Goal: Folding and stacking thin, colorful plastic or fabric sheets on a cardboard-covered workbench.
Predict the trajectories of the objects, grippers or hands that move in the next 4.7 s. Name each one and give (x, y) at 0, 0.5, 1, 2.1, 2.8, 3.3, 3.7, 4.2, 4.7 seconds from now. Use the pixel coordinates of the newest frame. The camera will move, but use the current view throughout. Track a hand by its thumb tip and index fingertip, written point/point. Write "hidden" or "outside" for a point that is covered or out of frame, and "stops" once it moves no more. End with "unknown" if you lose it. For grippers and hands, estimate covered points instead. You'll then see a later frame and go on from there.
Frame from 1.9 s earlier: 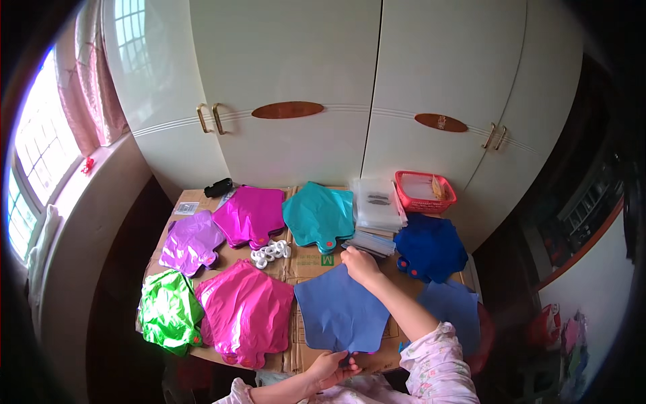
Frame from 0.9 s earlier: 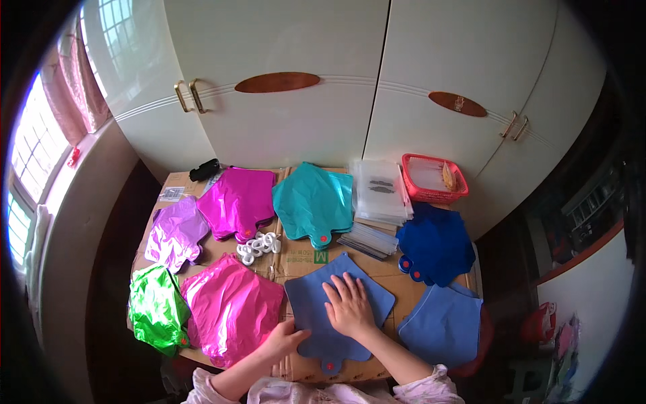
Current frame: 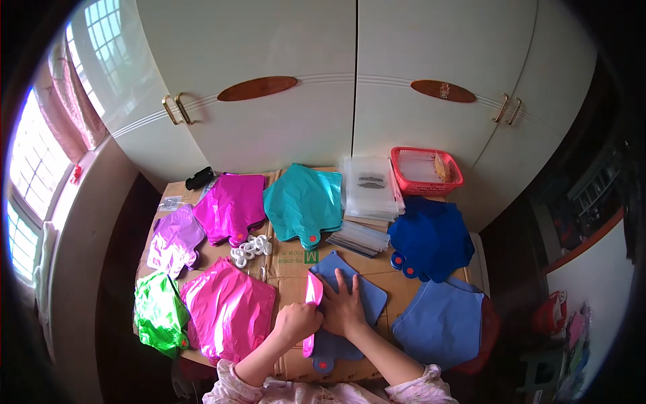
left hand: (318, 313)/(309, 316) (294, 297)/(283, 299) (318, 310)/(310, 310) (307, 324)/(314, 293) (313, 327)/(318, 289) (314, 328)/(320, 288) (316, 311)/(317, 279) (310, 290)/(315, 264) (310, 350)/(316, 299)
right hand: (318, 308)/(315, 283) (314, 306)/(309, 285) (319, 309)/(314, 288) (329, 294)/(335, 293) (333, 294)/(336, 293) (326, 306)/(329, 289) (324, 320)/(326, 298) (323, 324)/(325, 302) (325, 325)/(327, 304)

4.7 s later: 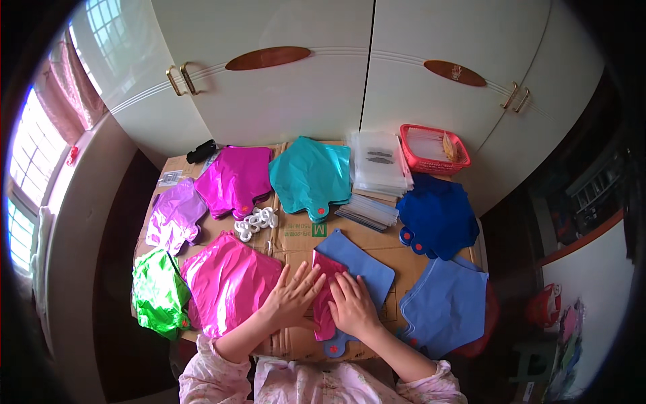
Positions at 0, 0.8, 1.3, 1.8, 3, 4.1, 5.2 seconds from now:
stack of blue and pink foil balloon sheets: (347, 289) (347, 290) (347, 290) (348, 291) (336, 282) stops
left hand: (315, 328)/(323, 275) (320, 325)/(326, 268) (319, 329)/(331, 274) (321, 333)/(340, 284) (323, 325)/(329, 286) (320, 274)/(315, 268) (321, 271)/(318, 267)
right hand: (331, 302)/(333, 280) (330, 304)/(333, 279) (328, 336)/(332, 307) (362, 267)/(373, 252) (337, 315)/(344, 292) (332, 318)/(334, 297) (331, 318)/(331, 298)

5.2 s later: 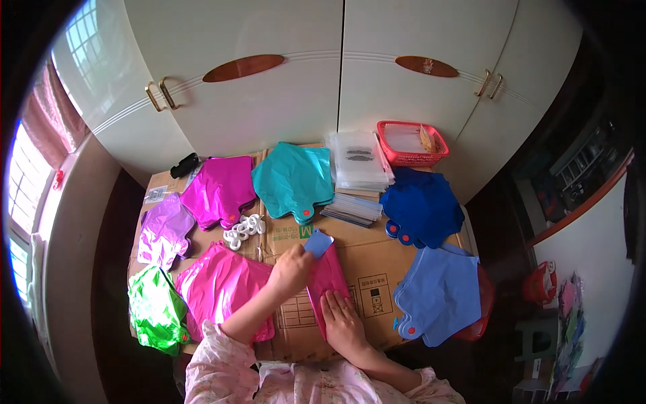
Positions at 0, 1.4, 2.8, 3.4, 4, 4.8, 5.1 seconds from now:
left hand: (312, 272)/(309, 268) (334, 289)/(332, 242) (334, 290)/(331, 241) (348, 283)/(331, 241) (329, 240)/(316, 210) (334, 257)/(329, 240) (314, 314)/(311, 293)
right hand: (327, 317)/(325, 297) (346, 341)/(337, 326) (357, 326)/(347, 303) (340, 323)/(330, 306) (333, 317)/(331, 305) (329, 315)/(330, 306) (331, 317)/(323, 301)

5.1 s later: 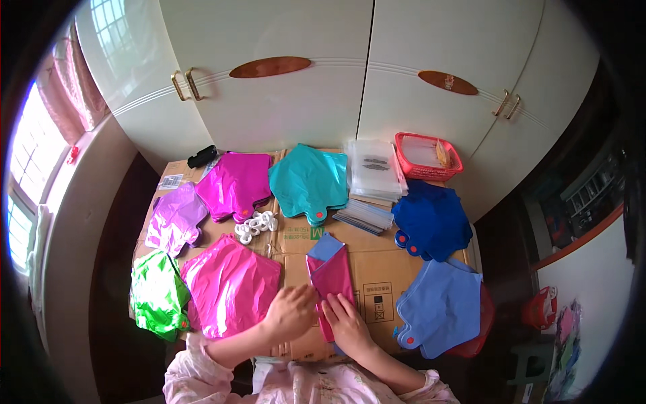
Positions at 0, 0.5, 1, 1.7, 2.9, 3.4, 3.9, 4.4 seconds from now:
stack of blue and pink foil balloon sheets: (332, 286) (332, 287) (332, 287) (332, 289) (331, 289) (331, 293) (333, 296) (333, 300)
left hand: (316, 315)/(316, 294) (312, 285)/(309, 265) (317, 276)/(306, 264) (320, 298)/(307, 291) (320, 302)/(308, 298) (321, 303)/(311, 299) (319, 303)/(313, 299) (314, 307)/(313, 301)
right hand: (333, 319)/(327, 303) (332, 321)/(325, 303) (331, 319)/(324, 301) (333, 322)/(323, 306) (345, 320)/(345, 298) stops

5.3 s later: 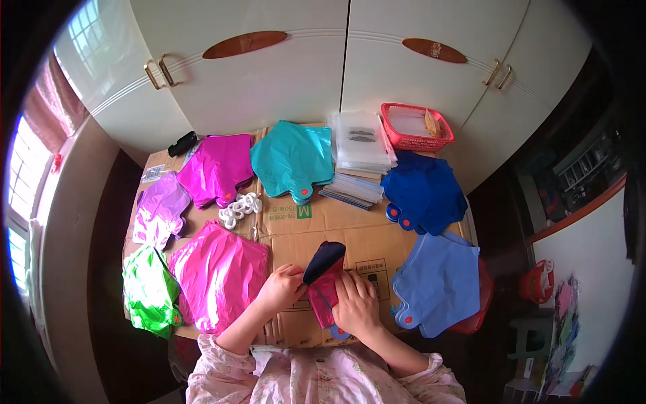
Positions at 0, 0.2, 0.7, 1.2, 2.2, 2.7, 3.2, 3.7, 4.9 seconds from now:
stack of blue and pink foil balloon sheets: (324, 283) (323, 279) (322, 277) (323, 275) (339, 302) (338, 304) (340, 308) (342, 306) (326, 316)
left hand: (306, 286)/(304, 280) (303, 287)/(299, 281) (305, 290)/(300, 279) (308, 283)/(301, 276) (307, 298)/(318, 284) (308, 306)/(316, 285) (316, 326)/(316, 287) (315, 332)/(313, 293) (308, 324)/(305, 323)
right hand: (339, 301)/(339, 276) (339, 301)/(339, 276) (338, 301)/(337, 278) (338, 301)/(336, 278) (333, 310)/(339, 280) (339, 307)/(340, 282) (342, 282)/(329, 277) (346, 284)/(330, 274) (340, 323)/(345, 316)

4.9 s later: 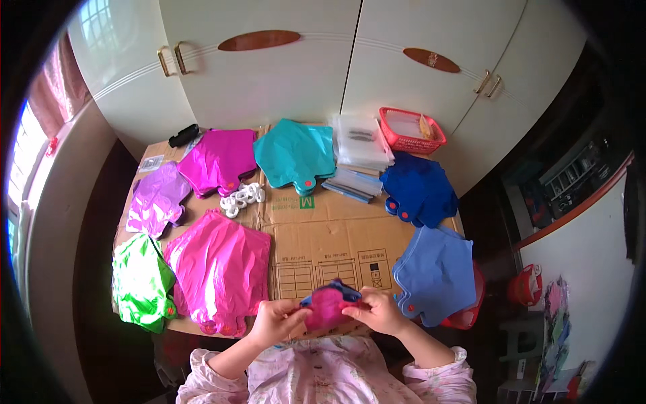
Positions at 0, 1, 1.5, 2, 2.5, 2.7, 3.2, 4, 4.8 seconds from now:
stack of blue and pink foil balloon sheets: (329, 305) (328, 301) (329, 294) (331, 291) (332, 292) (334, 297) (332, 295) (328, 288) (330, 300)
left hand: (311, 314)/(307, 313) (307, 300)/(308, 297) (310, 293)/(309, 293) (313, 283)/(311, 279) (313, 281)/(309, 275) (308, 288)/(309, 283) (312, 282)/(311, 269) (344, 323)/(358, 299) (316, 284)/(311, 272)
right hand: (344, 311)/(348, 305) (349, 292)/(345, 293) (348, 290)/(349, 284) (347, 279)/(345, 279) (342, 272)/(345, 268) (350, 271)/(346, 270) (344, 271)/(342, 269) (337, 275)/(336, 267) (343, 275)/(340, 274)

